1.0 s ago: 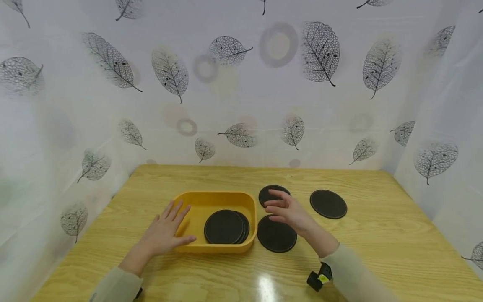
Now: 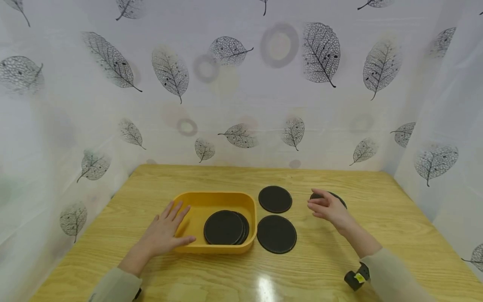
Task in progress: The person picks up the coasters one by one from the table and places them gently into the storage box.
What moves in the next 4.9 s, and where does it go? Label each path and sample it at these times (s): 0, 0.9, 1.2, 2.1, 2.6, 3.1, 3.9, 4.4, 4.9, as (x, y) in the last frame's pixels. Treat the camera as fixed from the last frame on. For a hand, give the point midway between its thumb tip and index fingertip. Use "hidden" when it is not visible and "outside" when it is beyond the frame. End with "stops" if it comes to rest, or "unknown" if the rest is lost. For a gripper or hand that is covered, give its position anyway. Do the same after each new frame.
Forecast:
round black coaster: (329, 203) (329, 203) (329, 203) (329, 203) (329, 203) (328, 205) (331, 208) (333, 214) (332, 204)
right hand: (311, 197) (326, 188) (329, 188) (336, 192) (333, 197) (331, 202) (337, 203) (336, 203) (340, 194)

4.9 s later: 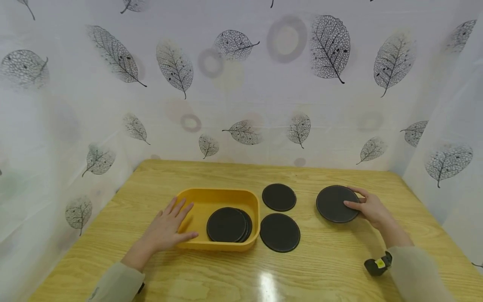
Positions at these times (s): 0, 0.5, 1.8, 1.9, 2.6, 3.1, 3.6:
round black coaster: (338, 204) (328, 197) (259, 202) (252, 204) (236, 211) (228, 219) (228, 225)
right hand: (347, 194) (339, 190) (268, 192) (260, 193) (242, 199) (243, 198) (252, 195)

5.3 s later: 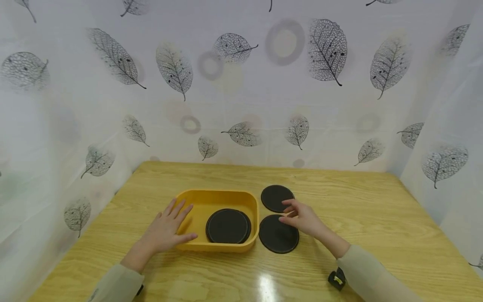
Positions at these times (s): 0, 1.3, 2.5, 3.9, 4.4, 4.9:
round black coaster: (279, 234) (279, 234) (283, 236) (277, 210) (256, 207) (236, 210)
right hand: (281, 211) (281, 226) (284, 222) (286, 198) (266, 195) (245, 198)

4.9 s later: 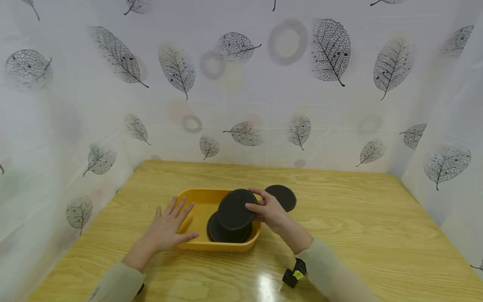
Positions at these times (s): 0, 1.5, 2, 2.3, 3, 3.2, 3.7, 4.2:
round black coaster: (238, 210) (231, 222) stops
right hand: (247, 197) (262, 198) (277, 195) (282, 191) (282, 186) (282, 187) (283, 192) (283, 197)

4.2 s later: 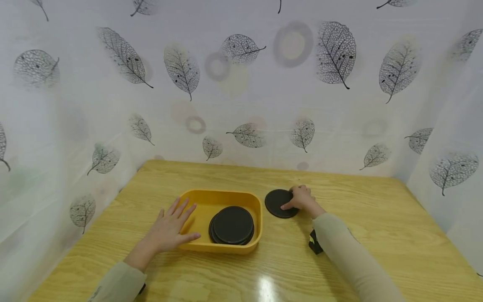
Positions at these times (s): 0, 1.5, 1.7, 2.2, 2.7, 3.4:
round black coaster: (282, 203) (291, 213) (290, 211) (277, 203) (249, 207) hidden
right hand: (286, 200) (298, 203) (299, 201) (287, 195) (258, 196) unknown

